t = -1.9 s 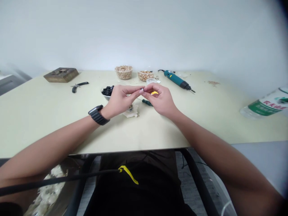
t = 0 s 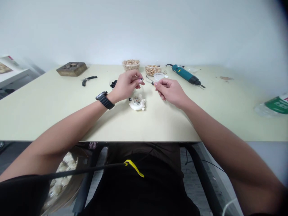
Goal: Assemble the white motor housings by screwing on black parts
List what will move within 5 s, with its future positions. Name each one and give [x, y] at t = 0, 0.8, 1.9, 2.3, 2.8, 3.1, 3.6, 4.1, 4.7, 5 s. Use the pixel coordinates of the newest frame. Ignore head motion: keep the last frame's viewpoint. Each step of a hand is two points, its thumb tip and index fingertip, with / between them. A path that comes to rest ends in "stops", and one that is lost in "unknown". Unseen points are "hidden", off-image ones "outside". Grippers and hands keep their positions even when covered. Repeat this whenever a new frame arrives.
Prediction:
green-handled screwdriver: [154, 85] [156, 85] [155, 93] [155, 90] [156, 89] [156, 89] [155, 90] [155, 90] [155, 90] [155, 93]
small black plastic part: [141, 79] [141, 80] [140, 84] [140, 84] [140, 83] [140, 84] [140, 86] [141, 85] [142, 84] [142, 86]
left hand: [142, 81]/[141, 80] [140, 83]/[141, 82] [136, 85]/[140, 86] [135, 86]/[139, 88] [138, 86]/[139, 85] [139, 86]/[139, 85] [138, 87]/[139, 88] [137, 87]/[140, 88] [139, 87]/[143, 85] [138, 87]/[141, 88]
right hand: [150, 81]/[158, 89] [149, 87]/[152, 92] [150, 86]/[152, 98] [147, 90]/[152, 98] [150, 90]/[152, 94] [151, 89]/[151, 94] [150, 91]/[152, 96] [150, 86]/[153, 95] [149, 87]/[156, 95] [147, 90]/[155, 97]

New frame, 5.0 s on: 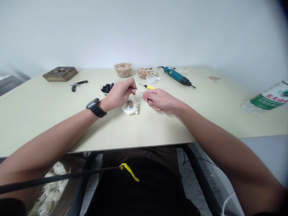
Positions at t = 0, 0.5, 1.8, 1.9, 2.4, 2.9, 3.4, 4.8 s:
right hand: [140, 93]/[148, 100] [142, 94]/[149, 101] [141, 96]/[150, 103] [142, 96]/[151, 102] [143, 95]/[146, 102] [141, 96]/[146, 105] [144, 98]/[144, 104] [143, 92]/[143, 97]

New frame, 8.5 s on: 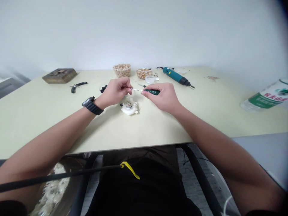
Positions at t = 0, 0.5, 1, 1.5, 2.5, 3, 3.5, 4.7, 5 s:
small black plastic part: [131, 88] [131, 88] [131, 87] [131, 87] [131, 88] [132, 88] [138, 93] [132, 83] [132, 84]
left hand: [130, 91]/[128, 91] [129, 91]/[128, 91] [130, 91]/[128, 90] [130, 90]/[128, 90] [130, 91]/[128, 90] [134, 91]/[130, 91] [136, 94]/[137, 95] [135, 82]/[130, 83] [133, 85]/[132, 85]
right hand: [142, 92]/[143, 94] [142, 90]/[145, 100] [141, 92]/[145, 96] [141, 92]/[143, 94] [141, 95]/[146, 95] [141, 87]/[147, 88] [135, 90]/[141, 95] [136, 89]/[144, 97] [136, 91]/[144, 98]

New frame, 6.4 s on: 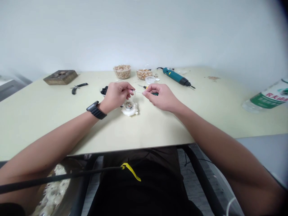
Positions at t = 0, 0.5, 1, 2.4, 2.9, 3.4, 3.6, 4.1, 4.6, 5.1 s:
left hand: [128, 91]/[134, 92] [133, 89]/[134, 90] [134, 91]/[133, 90] [132, 93]/[131, 93] stops

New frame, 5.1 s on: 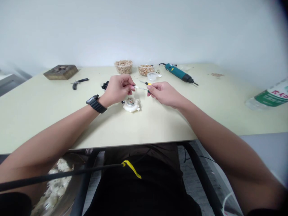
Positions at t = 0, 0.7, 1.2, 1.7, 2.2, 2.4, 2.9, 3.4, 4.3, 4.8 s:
small black plastic part: [134, 86] [134, 86] [134, 86] [134, 86] [133, 85] [133, 85] [134, 86] [134, 85] [141, 88] [142, 88]
left hand: [133, 89]/[133, 88] [132, 88]/[133, 88] [132, 88]/[132, 88] [132, 88]/[132, 88] [134, 87]/[132, 87] [134, 88]/[132, 88] [134, 87]/[132, 88] [135, 86]/[131, 87] [137, 89]/[140, 89] [140, 89]/[141, 91]
right hand: [141, 85]/[148, 96] [143, 88]/[151, 89] [143, 89]/[150, 89] [145, 86]/[150, 96] [143, 92]/[152, 91] [144, 88]/[151, 93] [146, 89]/[153, 89] [145, 86]/[150, 95] [140, 84]/[147, 90] [139, 86]/[145, 90]

